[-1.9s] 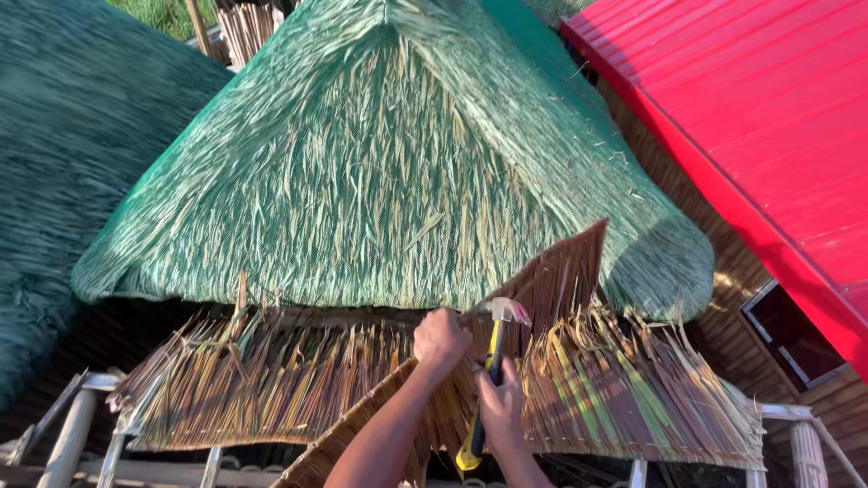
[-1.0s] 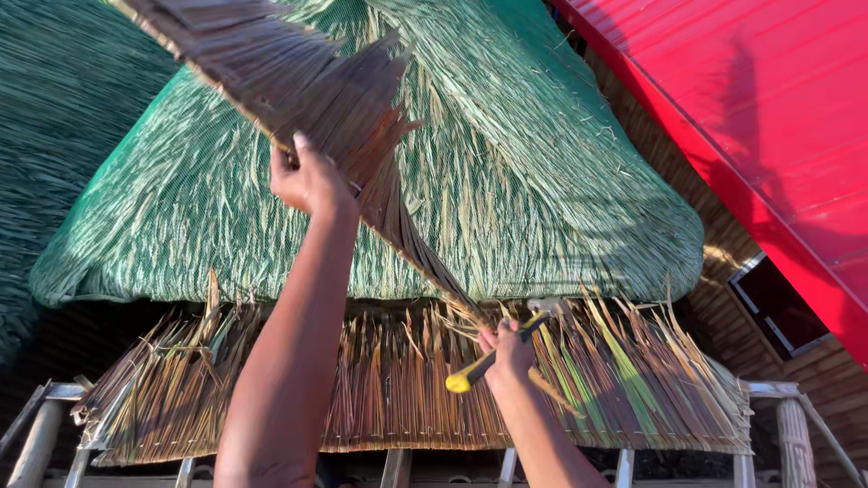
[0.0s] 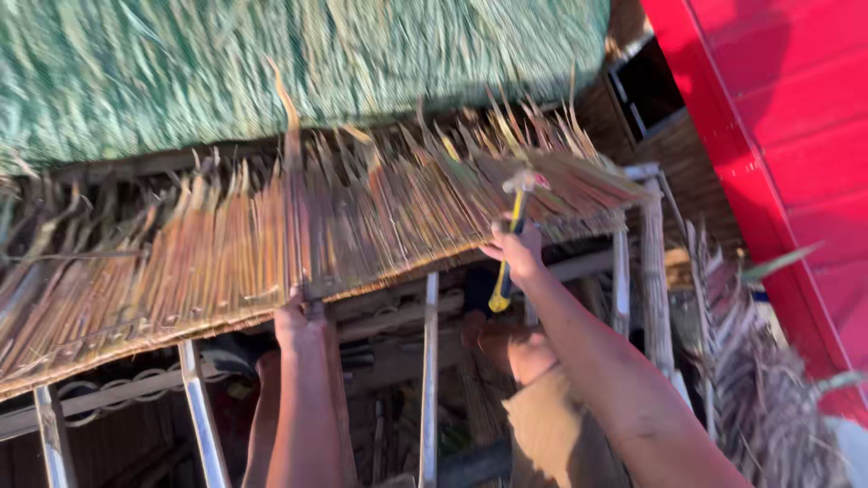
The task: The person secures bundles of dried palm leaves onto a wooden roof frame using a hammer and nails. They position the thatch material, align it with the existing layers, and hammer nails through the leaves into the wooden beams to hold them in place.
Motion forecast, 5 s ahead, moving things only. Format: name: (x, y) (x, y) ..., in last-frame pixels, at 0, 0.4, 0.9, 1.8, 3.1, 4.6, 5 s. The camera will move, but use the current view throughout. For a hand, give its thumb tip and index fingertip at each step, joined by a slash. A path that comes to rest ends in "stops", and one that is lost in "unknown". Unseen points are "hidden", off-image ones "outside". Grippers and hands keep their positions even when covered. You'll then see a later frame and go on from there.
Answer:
yellow and black claw hammer: (515, 228) (524, 236) (543, 225) (577, 272) (566, 414) (668, 467) (679, 272)
dried palm leaf thatch panel: (325, 230) (334, 250) (373, 222) (455, 230) (580, 180) stops
left hand: (293, 295)/(295, 289) (270, 310)/(279, 305) (336, 289)/(336, 286) (384, 315)/(379, 317) outside outside (616, 248)/(620, 243)
right hand: (495, 234)/(503, 224) (503, 242)/(515, 223) (518, 223)/(528, 214) (562, 266)/(566, 263) (606, 455)/(599, 454) outside (687, 286)/(678, 299)

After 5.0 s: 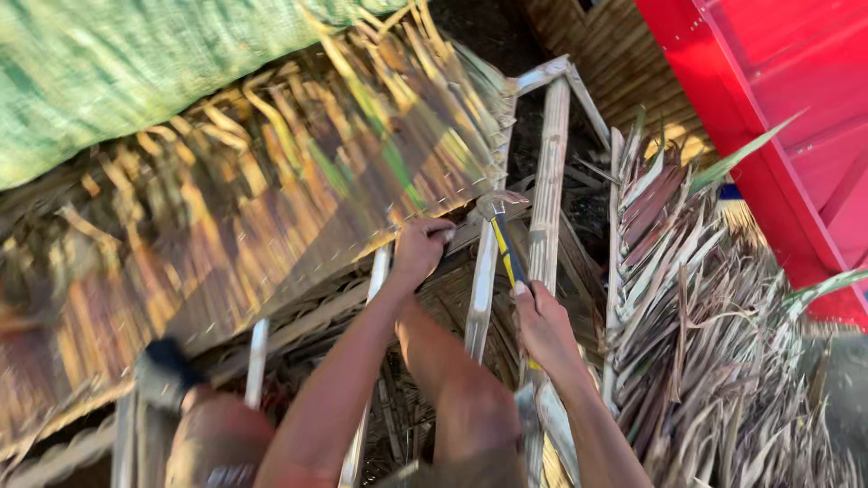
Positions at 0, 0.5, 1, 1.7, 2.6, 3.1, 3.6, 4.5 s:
yellow and black claw hammer: (510, 260) (514, 200) (526, 196) (526, 202) (518, 211) (544, 208) (530, 194) (374, 288)
left hand: (445, 228)/(451, 220) (473, 192)/(472, 187) (491, 198)/(492, 193) (487, 195)/(490, 190) (468, 207)/(467, 207) (466, 205)/(468, 207) (465, 211)/(466, 211) (347, 312)/(352, 307)
right hand: (516, 284)/(514, 299) (525, 218)/(532, 229) (531, 230)/(536, 239) (531, 228)/(539, 237) (525, 238)/(532, 246) (526, 230)/(532, 233) (523, 230)/(526, 241) (407, 309)/(424, 326)

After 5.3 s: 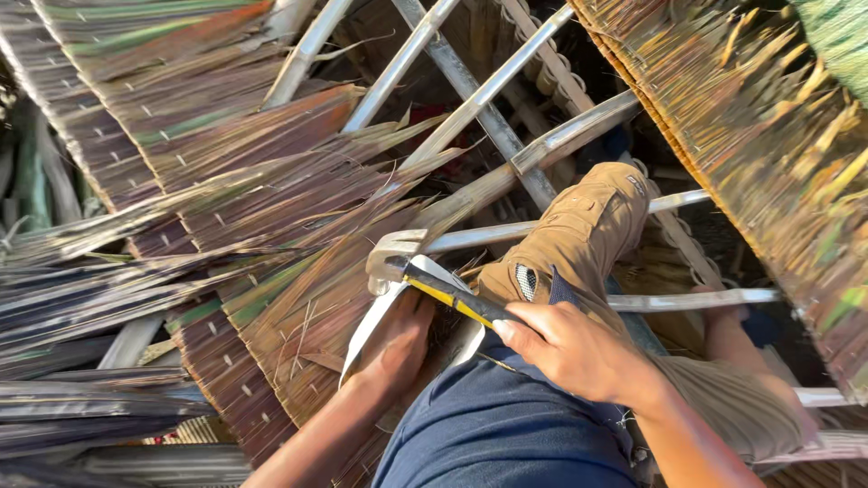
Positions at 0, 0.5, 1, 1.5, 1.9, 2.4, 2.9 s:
yellow and black claw hammer: (445, 291) (485, 276) (858, 311) (776, 316) (785, 319) (775, 318) (766, 320)
left hand: (429, 324)/(431, 301) (445, 338)/(435, 327) (794, 245)/(798, 245) (752, 278)/(758, 275) (747, 283)/(759, 282) (745, 279)/(755, 278) (715, 265)/(704, 264)
right hand: (502, 326)/(516, 337) (543, 317)/(548, 321) (851, 333)/(822, 344) (767, 333)/(754, 344) (777, 334)/(760, 344) (766, 331)/(753, 341) (757, 332)/(743, 342)

